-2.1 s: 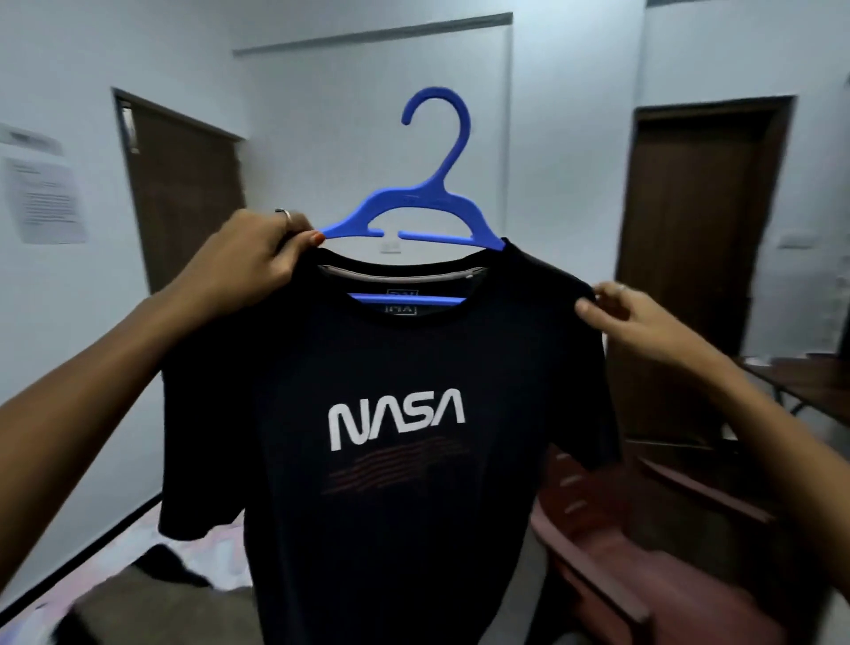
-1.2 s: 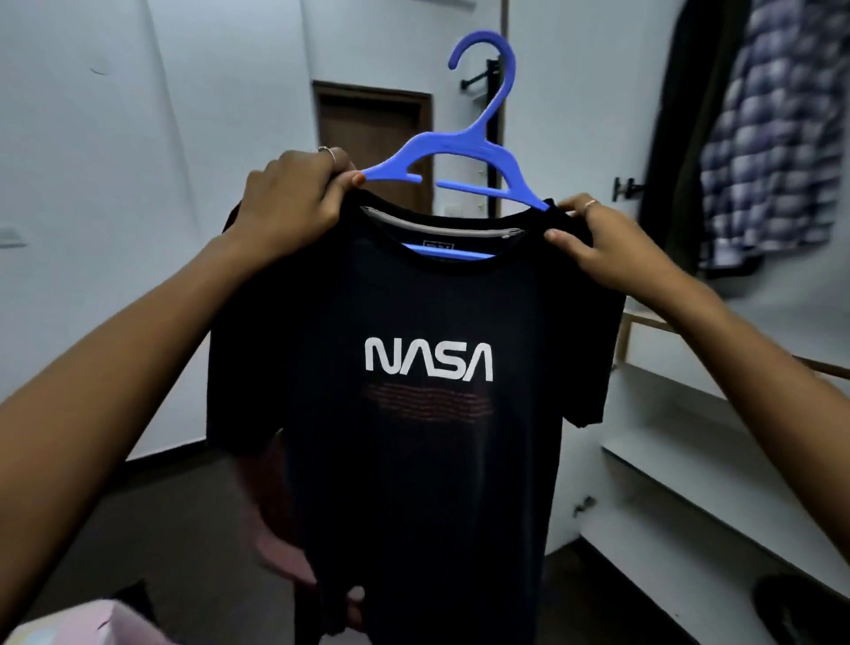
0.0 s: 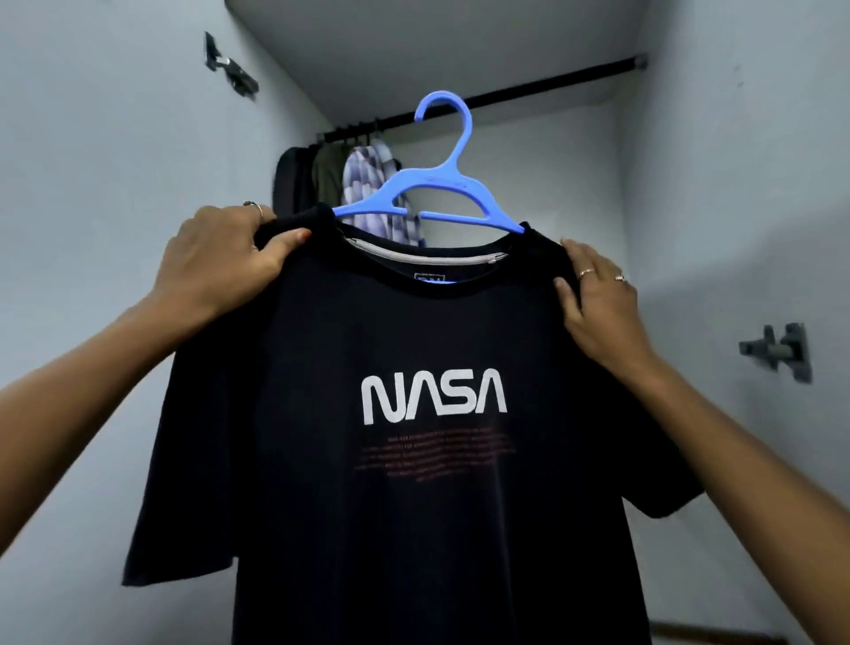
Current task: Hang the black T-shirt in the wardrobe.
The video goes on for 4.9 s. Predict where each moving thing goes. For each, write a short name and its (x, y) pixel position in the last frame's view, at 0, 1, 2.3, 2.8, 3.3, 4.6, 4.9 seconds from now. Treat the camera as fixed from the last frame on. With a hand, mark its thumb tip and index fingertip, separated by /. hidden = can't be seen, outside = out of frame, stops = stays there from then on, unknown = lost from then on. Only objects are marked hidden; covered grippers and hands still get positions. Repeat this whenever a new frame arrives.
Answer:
black NASA T-shirt: (432, 472) (430, 302) (404, 272) hidden hidden (339, 328) (339, 328)
blue plastic hanger: (438, 180) (419, 155) (407, 156) (402, 153) (397, 150) hidden hidden
left hand: (305, 230)/(282, 248) (377, 162)/(357, 156) (384, 141)/(368, 127) unknown
right hand: (561, 281)/(568, 244) (444, 310)/(455, 289) (415, 299)/(414, 284) unknown

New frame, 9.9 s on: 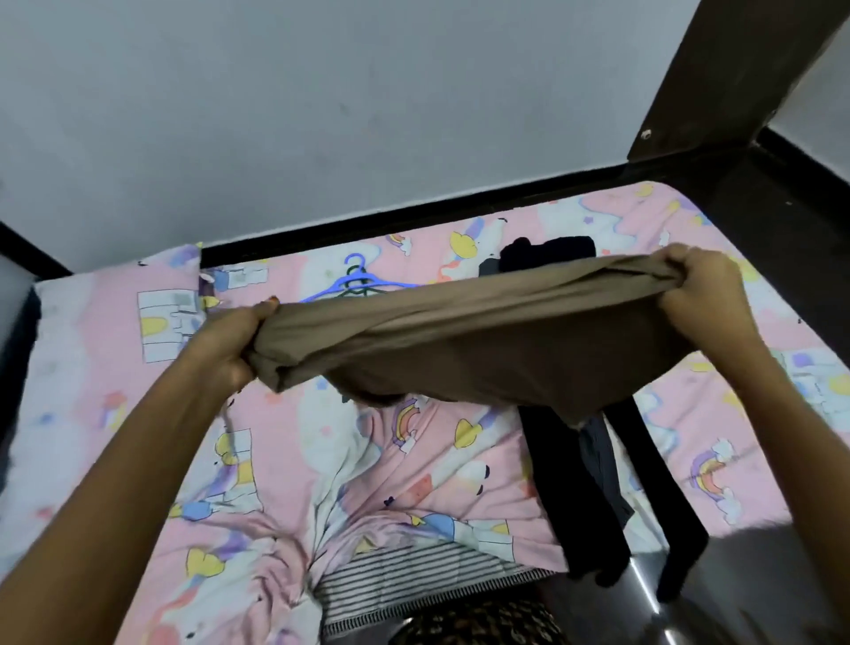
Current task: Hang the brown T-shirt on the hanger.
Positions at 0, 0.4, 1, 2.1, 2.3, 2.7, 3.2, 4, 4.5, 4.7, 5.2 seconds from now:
brown printed T-shirt: (478, 332) (411, 269) (357, 354) (416, 465) (416, 465) (416, 465) (417, 454) (416, 454) (419, 452) (417, 449) (411, 443)
blue plastic hanger: (357, 278) (357, 278) (357, 278) (357, 278) (357, 278) (357, 278) (350, 276) (415, 254) (419, 274) (413, 278) (360, 310)
left hand: (281, 298)/(287, 306) (192, 188)/(199, 207) (169, 428)/(161, 439) (328, 501)/(322, 499) (341, 431)/(337, 422) (344, 366)/(346, 346) (356, 329)/(359, 324) (333, 335)/(337, 334) (336, 338)/(340, 333) (335, 338)/(340, 327) (340, 325)/(347, 315)
right hand: (672, 288)/(642, 275) (587, 145)/(565, 132) (500, 342)/(518, 351) (472, 475)/(491, 474) (429, 379)/(438, 382) (418, 304)/(423, 297) (389, 287)/(395, 270) (457, 278)/(467, 281) (460, 284)/(470, 281) (454, 285)/(461, 283) (394, 303)/(401, 301)

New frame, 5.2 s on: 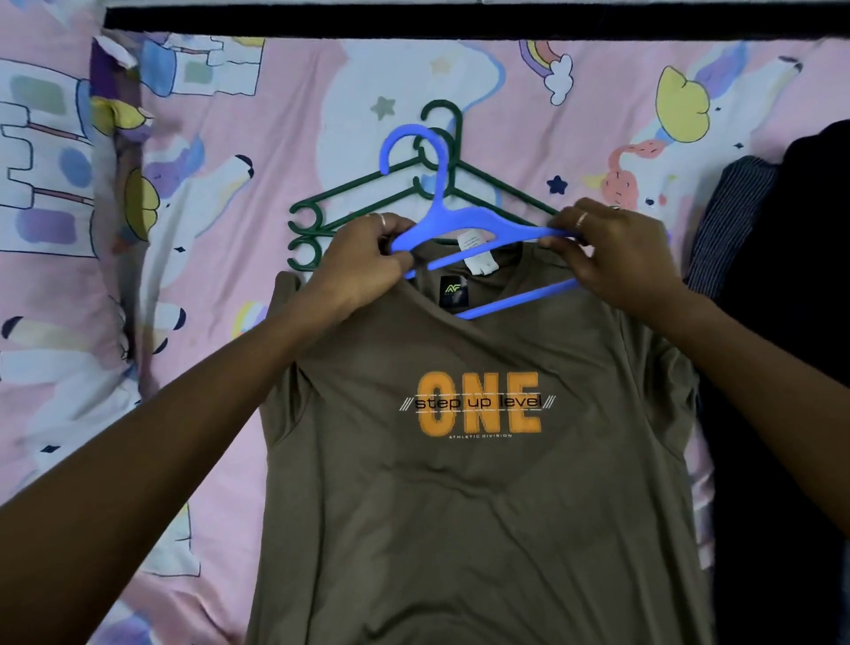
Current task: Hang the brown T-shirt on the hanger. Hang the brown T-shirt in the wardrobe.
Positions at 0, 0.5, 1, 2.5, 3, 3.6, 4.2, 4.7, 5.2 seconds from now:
brown printed T-shirt: (478, 479) (475, 480) (463, 477) (468, 482) (500, 555) hidden hidden hidden hidden
blue plastic hanger: (452, 221) (430, 207) (404, 229) (440, 258) hidden hidden hidden hidden hidden
left hand: (404, 254)/(423, 231) (400, 230)/(393, 240) (366, 245)/(371, 251) (399, 249)/(401, 228) (400, 227)/(512, 106) unknown
right hand: (544, 235)/(551, 226) (521, 272)/(527, 273) (514, 300)/(524, 281) (497, 288)/(503, 256) outside unknown

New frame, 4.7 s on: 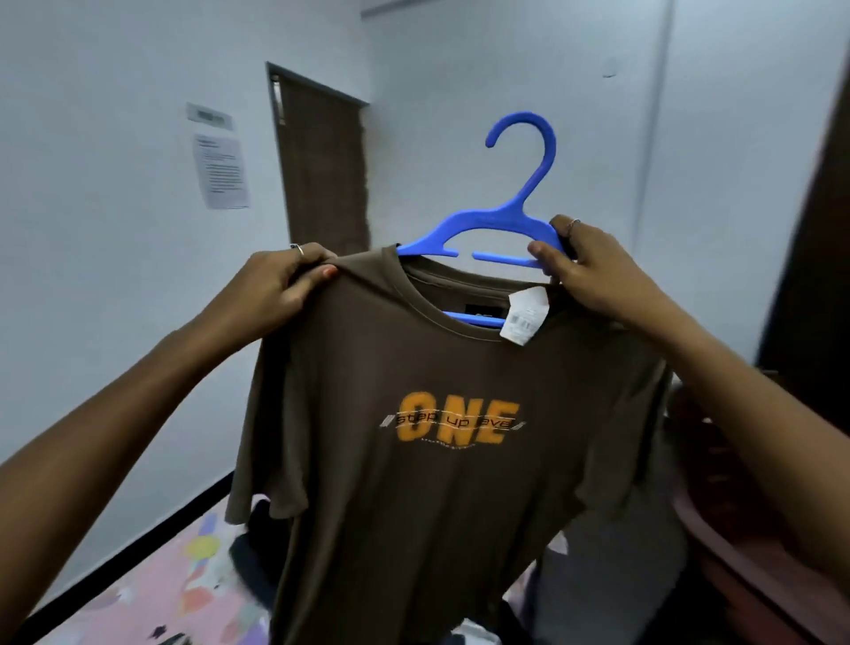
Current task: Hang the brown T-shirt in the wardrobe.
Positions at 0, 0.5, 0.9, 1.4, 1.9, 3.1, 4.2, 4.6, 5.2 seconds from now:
brown printed T-shirt: (432, 472) outside outside hidden hidden hidden hidden hidden hidden
blue plastic hanger: (502, 221) outside hidden hidden hidden hidden hidden hidden hidden
left hand: (331, 269)/(344, 274) (730, 250)/(702, 273) outside unknown
right hand: (530, 242)/(550, 258) outside unknown

